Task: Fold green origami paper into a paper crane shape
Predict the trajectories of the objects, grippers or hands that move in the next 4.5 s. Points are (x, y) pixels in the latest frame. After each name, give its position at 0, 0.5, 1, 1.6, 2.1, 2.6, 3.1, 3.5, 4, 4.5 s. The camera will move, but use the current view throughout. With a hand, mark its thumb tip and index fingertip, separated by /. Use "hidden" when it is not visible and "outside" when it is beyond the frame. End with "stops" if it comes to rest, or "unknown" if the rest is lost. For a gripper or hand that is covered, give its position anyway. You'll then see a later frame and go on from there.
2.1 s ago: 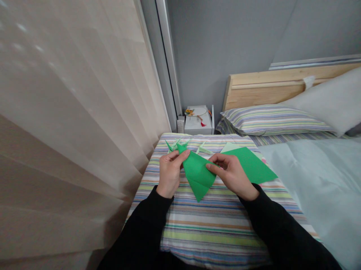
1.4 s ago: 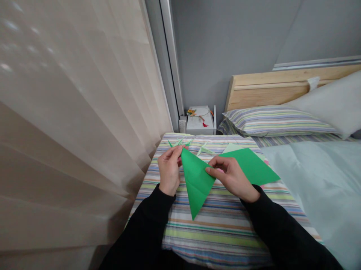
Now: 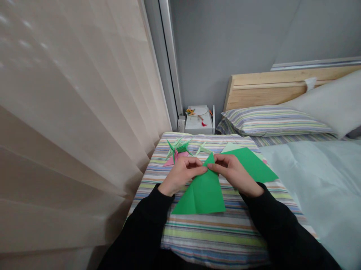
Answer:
folded green paper triangle: (204, 194) (207, 199) (208, 201) (211, 199) (215, 186) (206, 160) (205, 191) (216, 156) (208, 154) (209, 158)
left hand: (211, 169)/(204, 173) (212, 170)/(207, 176) (213, 172)/(206, 177) (213, 170)/(207, 175) (214, 172)/(207, 179) (190, 150)/(186, 151) (201, 159)/(196, 162) (200, 157)/(198, 147) (197, 153)/(194, 149) (200, 156)/(197, 151)
right hand: (206, 166)/(214, 172) (205, 164)/(210, 168) (205, 163)/(210, 168) (205, 164)/(211, 169) (213, 155)/(220, 162) (228, 145)/(233, 154) (202, 182)/(200, 182) (215, 153)/(215, 149) (209, 157)/(214, 155) (207, 159)/(208, 151)

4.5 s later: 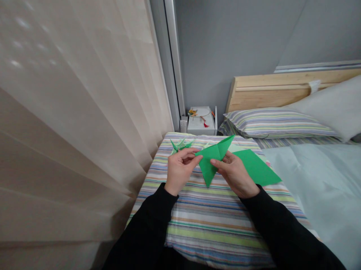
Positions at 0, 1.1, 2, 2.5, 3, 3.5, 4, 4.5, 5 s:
folded green paper triangle: (212, 158) (213, 161) (210, 189) (207, 193) (207, 193) (205, 200) (204, 194) (205, 199) (205, 193)
left hand: (203, 157)/(199, 152) (201, 155)/(200, 149) (209, 164)/(199, 172) (209, 162)/(204, 167) (207, 159)/(198, 168) (195, 151)/(193, 152) (206, 159)/(199, 167) (208, 159)/(204, 166) (199, 153)/(197, 157)
right hand: (210, 160)/(211, 152) (214, 156)/(214, 154) (205, 171)/(217, 180) (202, 174)/(213, 184) (200, 174)/(215, 184) (197, 182)/(212, 190) (200, 173)/(211, 182) (202, 168)/(207, 177) (201, 170)/(208, 179)

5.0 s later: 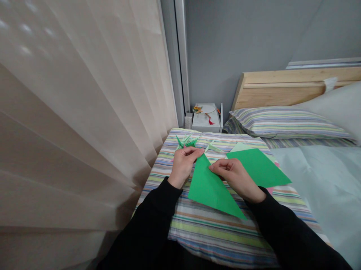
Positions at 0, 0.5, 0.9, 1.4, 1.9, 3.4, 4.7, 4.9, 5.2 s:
folded green paper triangle: (211, 190) (212, 176) (216, 155) (210, 155) (212, 155) (214, 165) (216, 160) (214, 162) (212, 161)
left hand: (206, 150)/(204, 153) (212, 157)/(208, 160) (212, 155)/(207, 152) (205, 149)/(198, 142) (206, 149)/(201, 146) (211, 155)/(213, 151) (204, 148)/(199, 136) (212, 155)/(209, 143) (211, 153)/(207, 141)
right hand: (208, 166)/(214, 176) (212, 161)/(214, 168) (220, 153)/(222, 158) (213, 159)/(218, 166) (214, 159)/(220, 163) (218, 157)/(216, 152) (224, 151)/(228, 157) (222, 152)/(226, 159) (221, 153)/(224, 159)

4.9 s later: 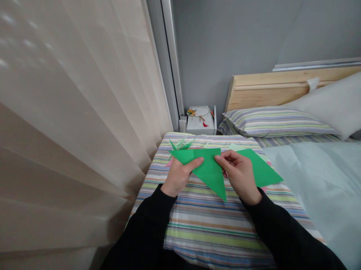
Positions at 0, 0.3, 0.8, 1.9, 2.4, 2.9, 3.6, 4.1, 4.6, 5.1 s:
folded green paper triangle: (208, 166) (205, 164) (205, 166) (208, 199) (210, 198) (210, 197) (211, 200) (207, 193) (213, 182) (208, 177)
left hand: (205, 158)/(202, 147) (204, 157)/(199, 145) (204, 157)/(198, 145) (203, 182)/(205, 179) (212, 201)/(210, 183) (212, 200)/(211, 182) (207, 193)/(205, 180) (204, 181)/(199, 181) (210, 173)/(205, 178) (203, 168)/(207, 158)
right hand: (214, 155)/(219, 162) (214, 156)/(217, 162) (213, 157)/(217, 165) (209, 180)/(211, 184) (213, 176)/(213, 179) (214, 177)/(212, 180) (210, 181)/(210, 181) (206, 175)/(209, 178) (208, 166)/(210, 165) (213, 165)/(207, 161)

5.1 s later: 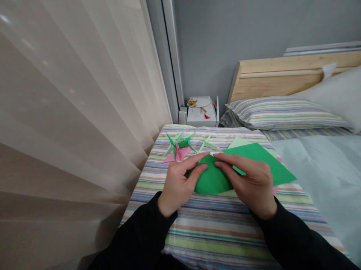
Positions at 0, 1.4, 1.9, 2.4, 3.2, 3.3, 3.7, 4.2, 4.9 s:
folded green paper triangle: (212, 178) (209, 189) (208, 190) (209, 189) (209, 187) (209, 187) (207, 189) (208, 189) (209, 184)
left hand: (206, 166)/(210, 154) (210, 168)/(214, 172) (211, 169)/(212, 175) (210, 170)/(211, 177) (210, 169)/(213, 174) (210, 169)/(213, 174) (209, 168)/(212, 173) (211, 167)/(205, 166) (212, 169)/(206, 164)
right hand: (218, 163)/(211, 159) (212, 165)/(212, 168) (212, 166)/(212, 168) (212, 165)/(212, 168) (212, 165)/(212, 168) (212, 166)/(212, 168) (211, 167)/(212, 169) (213, 164)/(214, 167) (211, 165)/(212, 163)

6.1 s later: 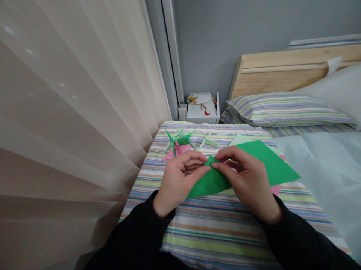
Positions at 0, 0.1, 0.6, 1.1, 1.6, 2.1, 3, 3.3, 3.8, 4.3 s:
folded green paper triangle: (210, 181) (210, 182) (210, 181) (210, 180) (213, 178) (213, 181) (212, 186) (208, 193) (207, 196) (208, 193)
left hand: (212, 171)/(207, 163) (214, 172)/(207, 162) (211, 169)/(208, 164) (210, 166)/(208, 162) (210, 168)/(212, 157) (211, 169)/(215, 157) (212, 169)/(216, 161) (212, 170)/(211, 167) (209, 167)/(206, 170) (217, 179)/(211, 173)
right hand: (213, 163)/(215, 162) (213, 163)/(215, 162) (213, 163)/(215, 163) (213, 162)/(214, 166) (217, 160)/(220, 166) (217, 160)/(220, 165) (216, 162)/(221, 168) (214, 167)/(221, 172) (214, 166)/(218, 167) (213, 165)/(219, 167)

